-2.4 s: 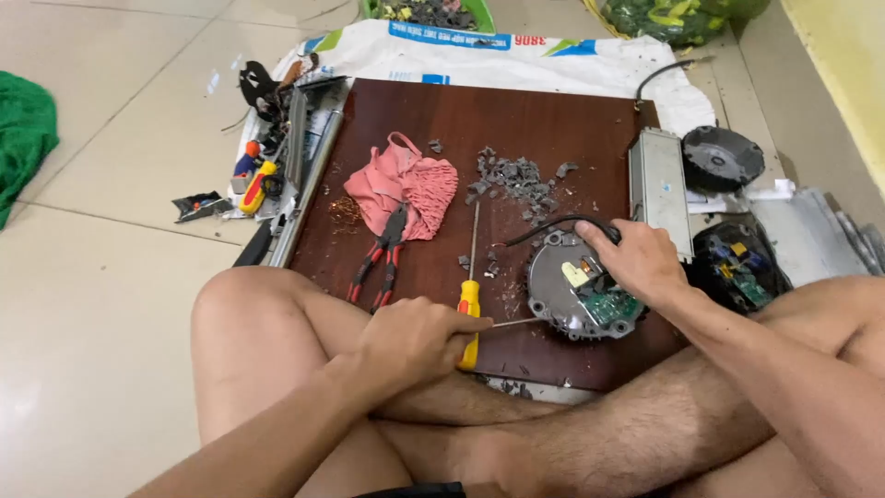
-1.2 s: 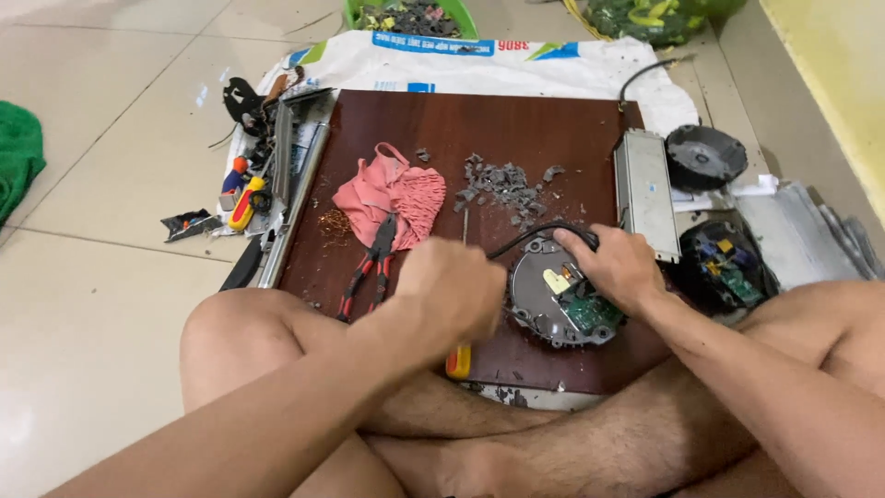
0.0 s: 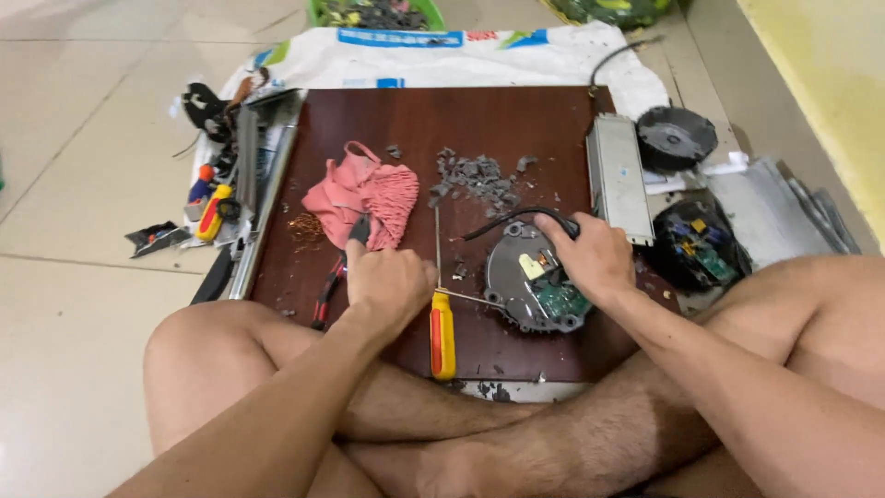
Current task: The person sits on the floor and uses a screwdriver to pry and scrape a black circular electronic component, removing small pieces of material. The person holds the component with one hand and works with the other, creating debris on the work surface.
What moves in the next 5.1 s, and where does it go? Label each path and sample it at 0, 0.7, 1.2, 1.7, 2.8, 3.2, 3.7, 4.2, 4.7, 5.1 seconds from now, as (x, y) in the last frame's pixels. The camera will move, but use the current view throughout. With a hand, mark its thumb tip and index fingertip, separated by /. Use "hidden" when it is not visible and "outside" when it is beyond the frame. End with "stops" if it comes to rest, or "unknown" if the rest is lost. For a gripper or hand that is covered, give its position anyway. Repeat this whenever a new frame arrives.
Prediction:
black circular electronic component: (539, 279) (536, 274) (527, 261) (531, 270) (525, 262) (526, 261) (524, 257) (519, 256) stops
blue-handled flathead screwdriver: (442, 290) (458, 271) (487, 315) (399, 250) (449, 317) (451, 315) (450, 311) (447, 322) (473, 302) (480, 292)
left hand: (415, 268)/(412, 284) (432, 244)/(432, 257) (467, 299)/(462, 311) (411, 251)/(402, 280) (439, 331)/(431, 336) (442, 333)/(431, 335) (439, 328)/(428, 335) (428, 343)/(421, 344) (447, 332)/(456, 327) (462, 324)/(465, 326)
right hand: (536, 221)/(562, 246) (532, 213)/(563, 244) (542, 209)/(564, 234) (515, 342)/(499, 296) (540, 318)/(520, 299) (539, 323)/(522, 297) (526, 318)/(524, 303) (647, 202)/(699, 186) (523, 251)/(549, 235) (535, 235)/(568, 229)

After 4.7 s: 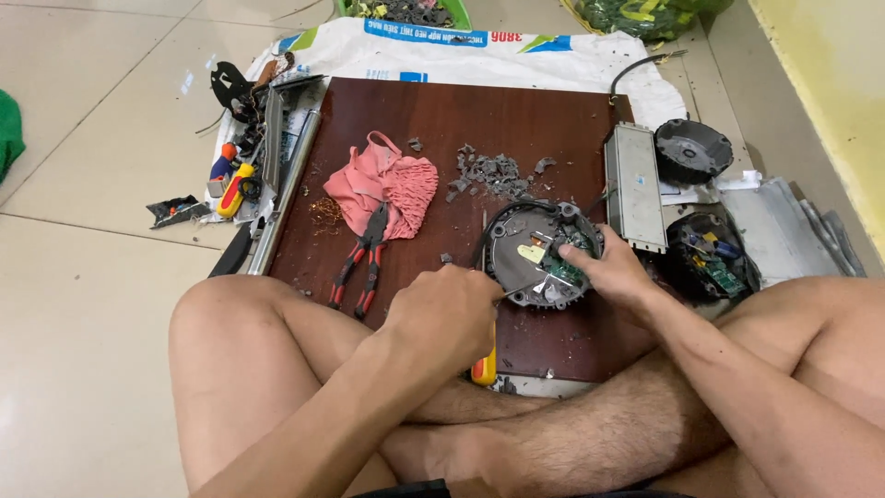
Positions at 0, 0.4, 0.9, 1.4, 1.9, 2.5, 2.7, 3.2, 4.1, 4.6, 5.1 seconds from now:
black circular electronic component: (542, 256) (547, 257) (567, 227) (560, 266) (558, 273) (556, 270) (552, 264) (553, 263) (551, 266) stops
blue-handled flathead screwdriver: (503, 295) (511, 285) (520, 274) (529, 262) (505, 299) (506, 302) (506, 303) (506, 305) (499, 317) stops
left hand: (477, 320)/(485, 317) (492, 314)/(494, 316) (561, 271)/(559, 282) (515, 257)/(510, 267) (486, 300)/(493, 308) (516, 324)/(510, 323) (538, 343)/(533, 337) (489, 306)/(503, 310) (495, 325)/(502, 323) (512, 320)/(511, 318) (482, 322)/(495, 317)
right hand: (550, 252)/(575, 239) (564, 237)/(594, 234) (580, 241)/(594, 228) (594, 216)/(596, 233) (591, 215)/(594, 231) (601, 224)/(599, 243) (600, 227)/(604, 239) stops

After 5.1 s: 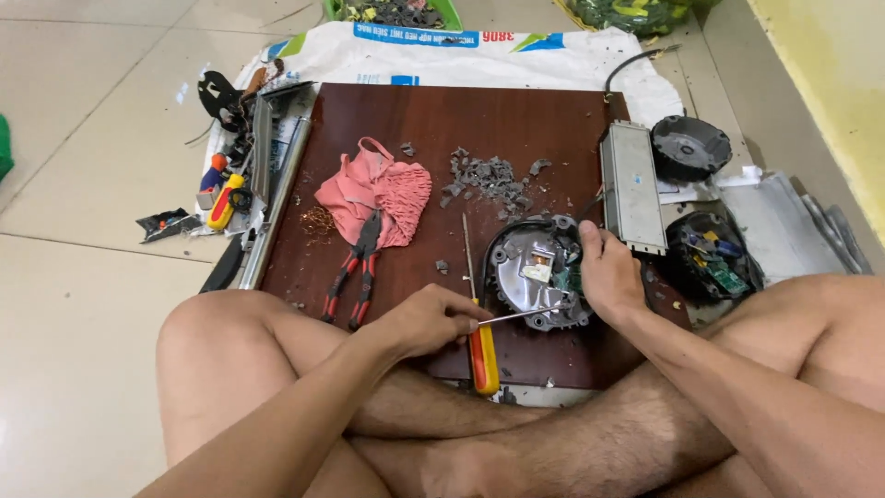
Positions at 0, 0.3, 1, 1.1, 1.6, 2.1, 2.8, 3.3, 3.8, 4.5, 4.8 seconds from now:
blue-handled flathead screwdriver: (484, 322) (487, 319) (495, 311) (501, 320) (494, 333) (490, 330) (530, 327) (514, 323) (495, 346) (516, 320) (516, 299)
left hand: (473, 326)/(486, 320) (524, 321)/(529, 324) (478, 317)/(495, 312) (482, 330)/(499, 322) (479, 341)/(493, 331) (478, 346)/(493, 327) (503, 356)/(505, 354) (485, 342)/(493, 342) (475, 373)/(486, 362) (510, 373)/(504, 367) (534, 329)/(515, 296)
right hand: (591, 221)/(600, 235) (592, 221)/(599, 235) (581, 231)/(609, 233) (565, 255)/(587, 246) (575, 313)/(582, 285) (657, 223)/(698, 192) (584, 265)/(596, 275) (608, 260)/(602, 242) (593, 238)/(615, 257) (578, 234)/(598, 239) (587, 244)/(603, 245)

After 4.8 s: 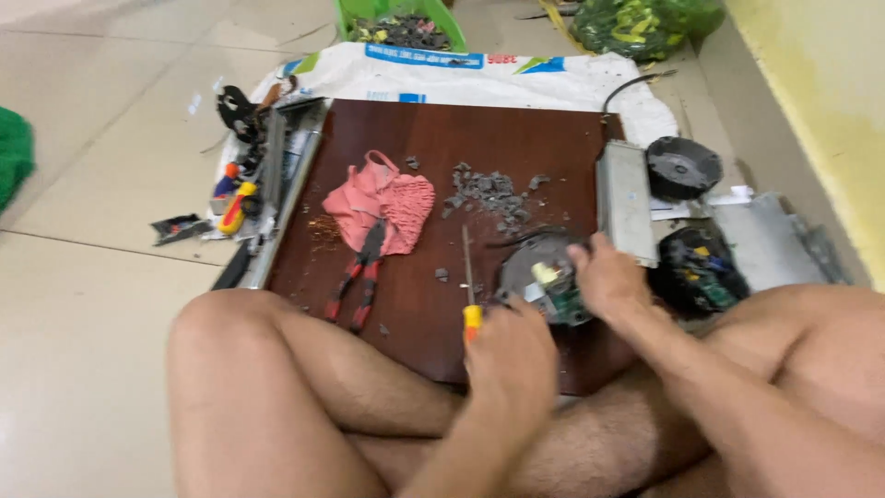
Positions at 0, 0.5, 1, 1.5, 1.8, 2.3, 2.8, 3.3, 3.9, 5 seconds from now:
black circular electronic component: (545, 278) (542, 278) (531, 290) (535, 286) (532, 288) (537, 275) (550, 260) (555, 257) (537, 264) (545, 274)
blue-handled flathead screwdriver: (509, 304) (505, 317) (489, 323) (493, 319) (486, 316) (502, 302) (508, 277) (509, 291) (498, 288) (483, 313)
left hand: (525, 334)/(508, 301) (492, 363)/(484, 371) (472, 375)/(467, 375) (479, 372)/(473, 369) (474, 362)/(470, 369) (510, 338)/(500, 339) (498, 290)/(502, 302) (519, 270)/(521, 273) (487, 328)/(494, 305) (483, 330)/(485, 312)
right hand: (578, 252)/(593, 252) (579, 249)/(607, 255) (554, 258)/(580, 253) (566, 257)/(591, 255) (564, 258)/(592, 254) (567, 256)/(596, 249) (582, 239)/(611, 240) (588, 233)/(614, 234) (544, 248)/(597, 231) (544, 227)/(571, 213)

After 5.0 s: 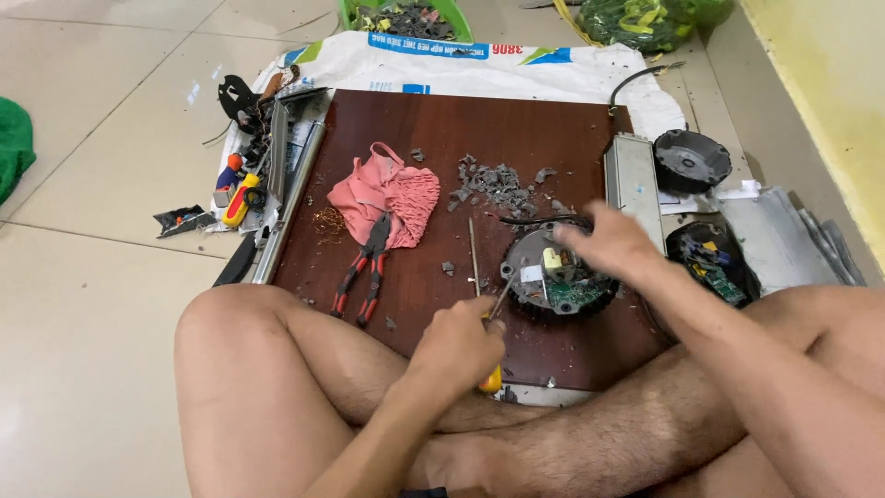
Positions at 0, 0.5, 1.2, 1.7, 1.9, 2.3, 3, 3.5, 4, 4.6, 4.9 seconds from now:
black circular electronic component: (559, 273) (549, 277) (549, 288) (564, 307) (573, 298) (584, 293) (574, 301) (572, 287) (559, 297) (553, 302) (551, 301)
blue-handled flathead screwdriver: (495, 310) (479, 290) (460, 302) (517, 329) (520, 330) (525, 340) (525, 313) (523, 325) (500, 322) (473, 333) (472, 329)
left hand: (496, 327)/(496, 309) (472, 306)/(480, 301) (434, 302)/(453, 306) (484, 350)/(476, 355) (495, 371)/(491, 373) (516, 365)/(522, 349) (503, 315)/(488, 317) (515, 348)/(520, 326) (494, 342)/(498, 326) (472, 348)/(475, 334) (473, 343)/(475, 324)
right hand: (558, 225)/(585, 211) (551, 258)/(586, 237) (533, 270)/(552, 237) (542, 264)/(560, 262) (568, 254)/(584, 252) (585, 247)/(614, 241) (565, 255)/(578, 262) (587, 240)/(616, 241) (570, 250)/(605, 228) (533, 249)/(535, 253) (508, 309)/(509, 271)

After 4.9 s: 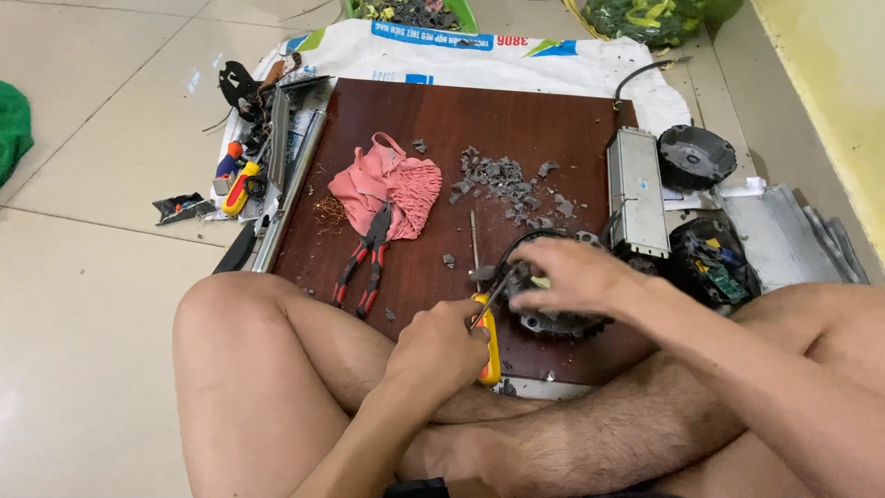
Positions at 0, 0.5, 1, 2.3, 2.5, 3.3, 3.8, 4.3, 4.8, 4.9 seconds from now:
black circular electronic component: (557, 290) (572, 281) (572, 281) (561, 256) (563, 254) (587, 242) stops
blue-handled flathead screwdriver: (477, 318) (441, 304) (404, 301) (509, 296) (508, 294) (505, 283) (499, 283) (494, 283) (483, 291) (482, 290)
left hand: (478, 332)/(480, 313) (436, 322)/(443, 306) (401, 310)/(413, 299) (485, 300)/(484, 302) (508, 303)/(498, 302) (481, 292)/(499, 300) (557, 286)/(551, 282) (469, 297)/(491, 290) (476, 295)/(484, 287) (470, 297)/(478, 288)
right hand: (514, 299)/(515, 261) (488, 253)/(473, 205) (419, 289)/(419, 271) (551, 246)/(566, 198) (539, 245)/(549, 199) (595, 196)/(616, 197) (590, 202)/(608, 201) (593, 201)/(614, 206) (598, 200)/(617, 202) (599, 195)/(618, 199)

